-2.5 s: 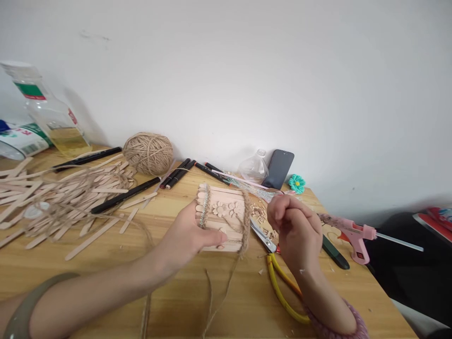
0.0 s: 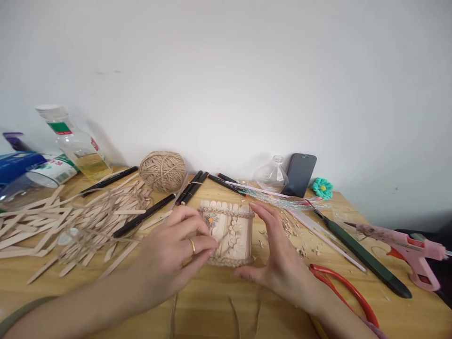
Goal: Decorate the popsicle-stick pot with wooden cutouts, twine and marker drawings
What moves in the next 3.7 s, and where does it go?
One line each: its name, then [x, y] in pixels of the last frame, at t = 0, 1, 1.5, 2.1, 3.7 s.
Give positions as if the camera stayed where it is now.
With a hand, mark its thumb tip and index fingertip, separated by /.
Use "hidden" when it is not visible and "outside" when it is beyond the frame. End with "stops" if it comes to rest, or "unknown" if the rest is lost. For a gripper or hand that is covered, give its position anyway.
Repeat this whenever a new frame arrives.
left hand: [209, 242]/[219, 250] [213, 244]/[216, 254] [209, 240]/[219, 249] [212, 245]/[220, 251] [198, 269]/[214, 274]

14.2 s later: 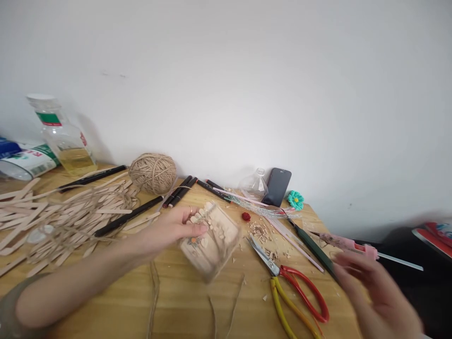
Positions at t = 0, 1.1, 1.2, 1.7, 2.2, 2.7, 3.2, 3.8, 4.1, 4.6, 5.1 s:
popsicle-stick pot: [210, 240] [191, 277] [191, 277] [189, 278] [189, 280] [189, 282] [189, 282] [189, 281] [189, 282] [188, 285] [189, 286]
short piece of twine: [215, 241] [198, 263] [198, 263] [196, 263] [197, 265] [197, 266] [196, 268] [197, 266] [197, 266] [196, 273] [196, 273]
left hand: [213, 230]/[215, 226] [189, 231]/[188, 232] [202, 231]/[202, 229] [204, 241]/[204, 238] [199, 246]/[204, 237] [200, 245]/[203, 238] [198, 251]/[202, 238] [197, 251]/[204, 238] [195, 253]/[202, 239] stops
right hand: [317, 265]/[318, 256] [212, 298]/[210, 241] [212, 298]/[209, 242] [227, 245]/[223, 247] [215, 251]/[207, 254] [215, 248]/[208, 254] [213, 246]/[208, 253] [212, 247]/[210, 250] [214, 249]/[215, 247] [215, 254]/[220, 247] [210, 253]/[214, 247]

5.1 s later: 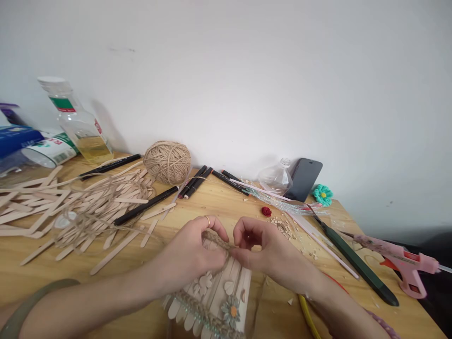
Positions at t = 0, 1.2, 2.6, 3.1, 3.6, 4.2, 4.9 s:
popsicle-stick pot: [212, 290] [212, 292] [211, 295] [212, 296] [211, 297] [211, 301] [211, 304]
short piece of twine: [220, 276] [220, 278] [218, 281] [218, 284] stops
left hand: [219, 256]/[224, 240] [219, 256]/[224, 241] [222, 255]/[225, 245] [222, 255]/[223, 245] [230, 242]/[223, 247] [229, 237]/[223, 250] [229, 238]/[222, 250]
right hand: [234, 255]/[239, 249] [236, 254]/[241, 248] [232, 256]/[235, 251] [242, 228]/[243, 241] unknown

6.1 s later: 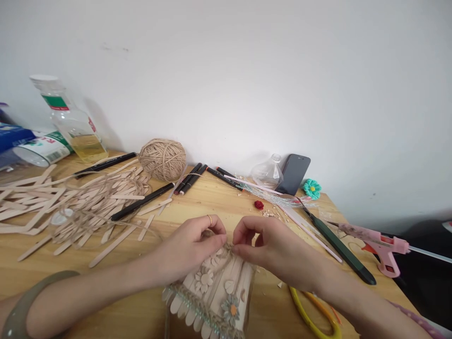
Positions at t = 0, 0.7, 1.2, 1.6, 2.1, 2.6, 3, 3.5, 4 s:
popsicle-stick pot: [211, 287] [210, 289] [212, 292] [208, 296] [210, 245] [214, 253] [213, 273] [199, 286] [202, 303]
short piece of twine: [218, 273] [216, 274] [218, 277] [212, 282] [216, 239] [221, 253] [225, 278] [221, 288] [215, 300]
left hand: [227, 236]/[224, 244] [225, 243]/[222, 244] [234, 230]/[229, 242] [176, 317]/outside [206, 273]/[201, 236] [196, 293]/[199, 242] [189, 324]/[197, 282] outside outside/[167, 288]
right hand: [238, 248]/[236, 252] [290, 218]/[284, 220] [351, 254]/[343, 257] [243, 280]/[240, 271] [225, 288]/[235, 294] [285, 265]/[282, 291] [280, 338]/outside outside [315, 318]/[300, 307]

